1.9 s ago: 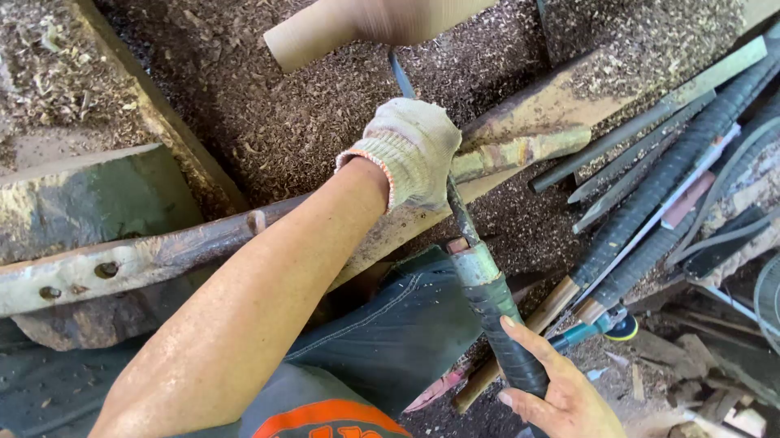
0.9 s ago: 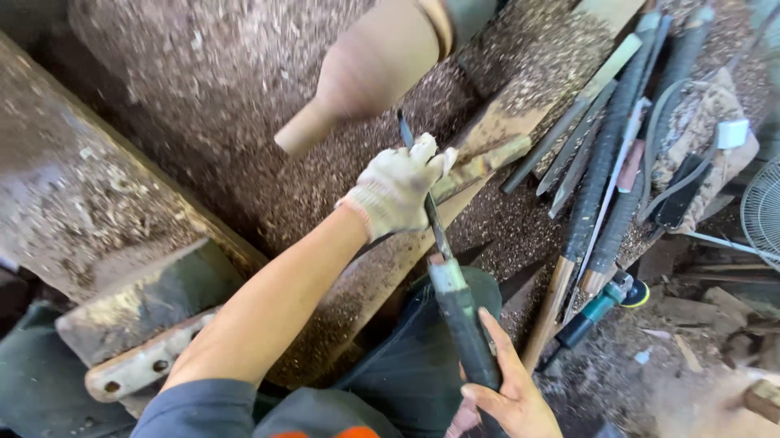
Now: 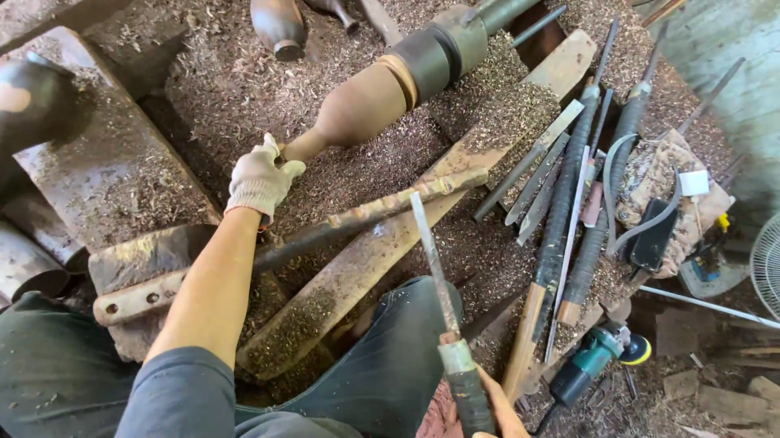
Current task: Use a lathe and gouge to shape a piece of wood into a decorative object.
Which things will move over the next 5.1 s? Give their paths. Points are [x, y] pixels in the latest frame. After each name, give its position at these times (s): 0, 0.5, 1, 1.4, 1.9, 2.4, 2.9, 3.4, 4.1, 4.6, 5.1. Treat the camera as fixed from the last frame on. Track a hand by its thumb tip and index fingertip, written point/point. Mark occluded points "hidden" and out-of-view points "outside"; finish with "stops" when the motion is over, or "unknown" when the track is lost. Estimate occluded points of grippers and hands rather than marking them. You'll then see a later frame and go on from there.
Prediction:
long turning gouge with black-wrapped handle: [455, 354] [424, 325] [391, 276] [396, 255] [398, 254] [383, 262] [378, 269] [396, 262] [383, 270] stops
left hand: [303, 169]/[268, 139] [363, 229]/[386, 210] [356, 203]/[363, 195] [330, 208]/[334, 195] [332, 204]/[335, 195] [338, 210]/[344, 197] [343, 200]/[344, 193] [332, 205]/[334, 201] [340, 208]/[346, 202] [342, 219]/[343, 206] [342, 220]/[343, 208]
right hand: [476, 429]/[476, 367] [445, 408]/[450, 334] [413, 358]/[418, 280] [454, 322]/[428, 257] [456, 320]/[431, 255] [418, 329]/[409, 269] [409, 347]/[408, 285] [452, 332]/[434, 269] [414, 345]/[411, 282] [418, 330]/[407, 274] [421, 330]/[410, 275]

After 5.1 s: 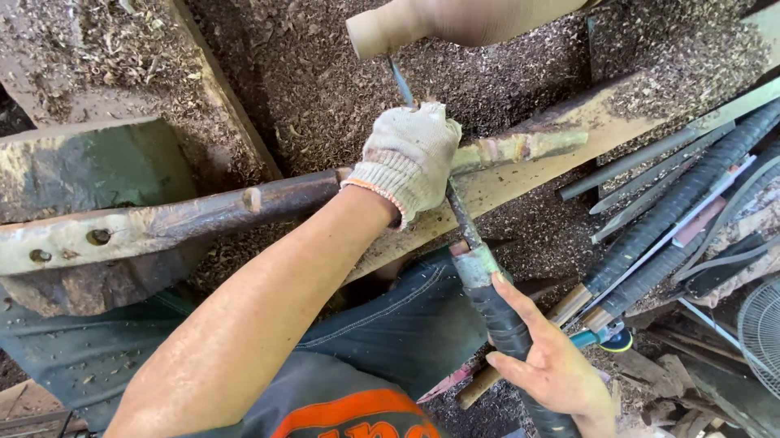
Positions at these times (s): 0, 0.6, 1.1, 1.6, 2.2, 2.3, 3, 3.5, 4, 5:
long turning gouge with black-wrapped handle: [475, 264] [466, 268] [481, 263] [476, 264] [478, 263] [487, 262] [476, 263] [477, 298] [461, 315] [442, 291]
left hand: [433, 168]/[439, 147] [431, 171]/[437, 149] [436, 169]/[439, 149] [433, 174]/[437, 150] [437, 174]/[439, 149] [439, 173]/[437, 152] [432, 176]/[435, 151] [419, 120]/[439, 79] [384, 64]/outside [411, 202]/[423, 170]
right hand: [491, 361]/[497, 282] [475, 370]/[487, 286] [502, 359]/[504, 277] [492, 365]/[500, 286] [496, 361]/[500, 280] [507, 357]/[508, 277] [491, 365]/[498, 281] [502, 396]/[519, 327] [467, 428]/[485, 347] [421, 402]/[462, 313]

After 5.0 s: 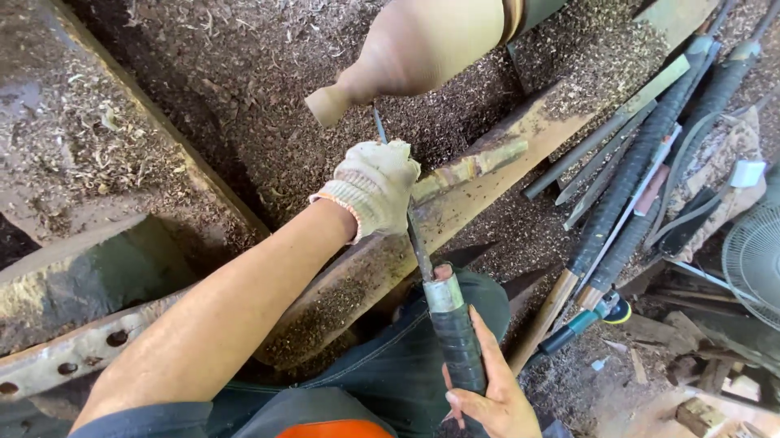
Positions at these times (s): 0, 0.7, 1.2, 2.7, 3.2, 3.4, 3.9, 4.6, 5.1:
long turning gouge with black-wrapped handle: [442, 292] [444, 288] [439, 291] [433, 293] [442, 290] [446, 287] [461, 273] [491, 312] [477, 296]
left hand: [395, 221]/[398, 191] [393, 222]/[394, 190] [391, 220]/[395, 188] [388, 219]/[395, 186] [391, 217]/[393, 188] [392, 219]/[393, 188] [401, 205]/[402, 170] [355, 117]/[310, 79] [376, 188]/[393, 156]
right hand: [449, 397]/[468, 308] [455, 393]/[471, 302] [446, 395]/[464, 306] [437, 395]/[459, 311] [453, 391]/[470, 303] [460, 390]/[475, 301] [491, 377]/[495, 287] [531, 361]/[505, 335] [538, 390]/[516, 309]

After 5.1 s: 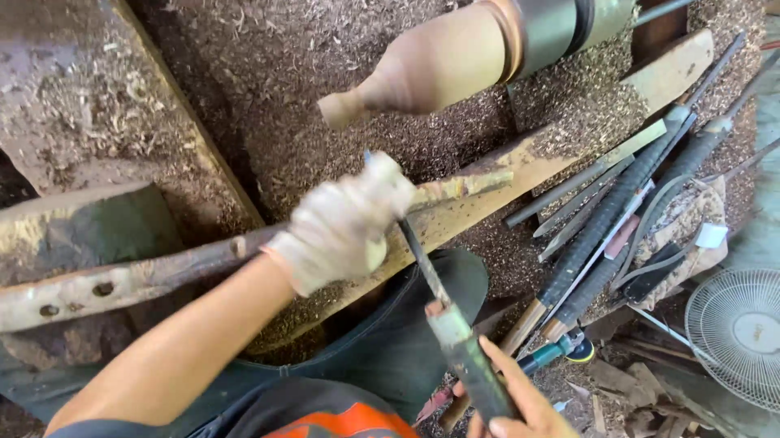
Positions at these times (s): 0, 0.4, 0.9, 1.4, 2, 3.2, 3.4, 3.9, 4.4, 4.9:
long turning gouge with black-wrapped handle: [447, 324] [431, 297] [429, 295] [424, 293] [424, 295] [420, 302] [424, 302] [427, 303] [416, 307] [406, 312]
left hand: [369, 202]/[390, 175] [391, 198]/[405, 178] [391, 211]/[398, 186] [390, 212]/[399, 187] [392, 215]/[400, 189] [391, 224]/[400, 195] [395, 224]/[400, 196] [395, 225]/[397, 199] [391, 231]/[396, 201] [389, 237]/[397, 206]
right hand: [493, 426]/[483, 343] [459, 402]/[465, 312] [444, 398]/[461, 310] [439, 396]/[458, 310] [435, 398]/[456, 312] [427, 408]/[449, 326] [435, 409]/[453, 327] [439, 407]/[457, 325] [418, 414]/[447, 331] [400, 422]/[435, 339]

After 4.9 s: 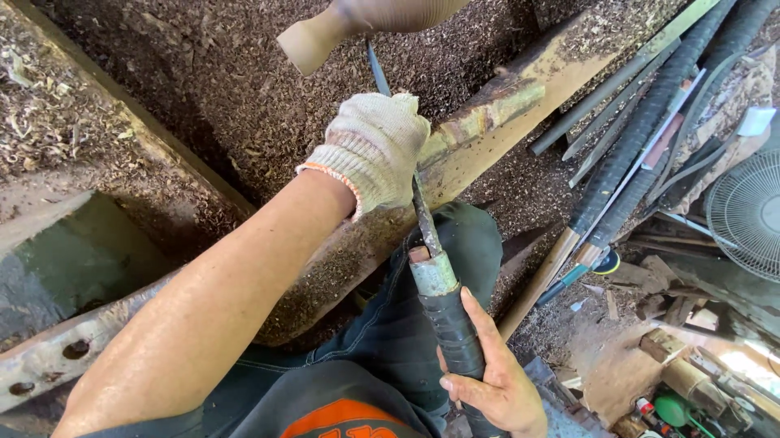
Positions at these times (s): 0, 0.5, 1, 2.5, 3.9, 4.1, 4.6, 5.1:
long turning gouge with black-wrapped handle: [433, 273] [446, 264] [435, 268] [465, 251] [442, 269] [440, 271] [496, 272] [514, 245]
left hand: [400, 192]/[403, 152] [399, 182]/[401, 148] [398, 187]/[401, 149] [403, 178]/[394, 154] [400, 182]/[394, 154] [399, 180]/[400, 148] [314, 69]/outside [358, 126]/[336, 86]
right hand: [444, 386]/[467, 294] [470, 372]/[481, 283] [449, 382]/[471, 290] [504, 351]/[503, 268] [462, 382]/[482, 290] [459, 385]/[481, 294] [545, 353]/[534, 285] [580, 306]/[554, 252]

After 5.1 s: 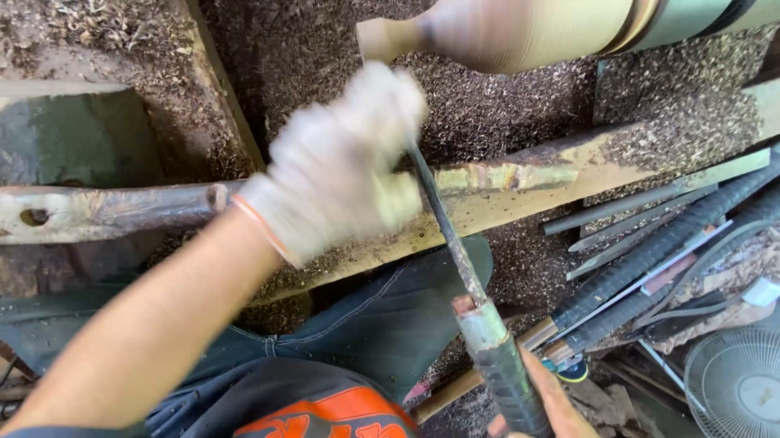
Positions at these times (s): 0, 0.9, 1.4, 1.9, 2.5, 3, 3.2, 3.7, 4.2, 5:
long turning gouge with black-wrapped handle: [480, 325] [481, 299] [473, 304] [480, 303] [475, 301] [464, 303] [474, 300] [482, 298] [471, 300] [444, 308]
left hand: [391, 156]/[388, 110] [426, 186]/[430, 153] [425, 194]/[428, 158] [427, 193]/[428, 156] [427, 189]/[424, 155] [426, 186]/[429, 148] [427, 187]/[432, 148] [426, 193]/[421, 165] [424, 193]/[423, 167] [414, 202]/[420, 164]
right hand: [517, 414]/[514, 348] [510, 424]/[519, 329] [493, 428]/[511, 334] [504, 422]/[518, 328] [494, 418]/[513, 326] [476, 425]/[501, 334] [494, 422]/[510, 335] [512, 419]/[517, 329] [492, 420]/[505, 340] [451, 429]/[474, 351]

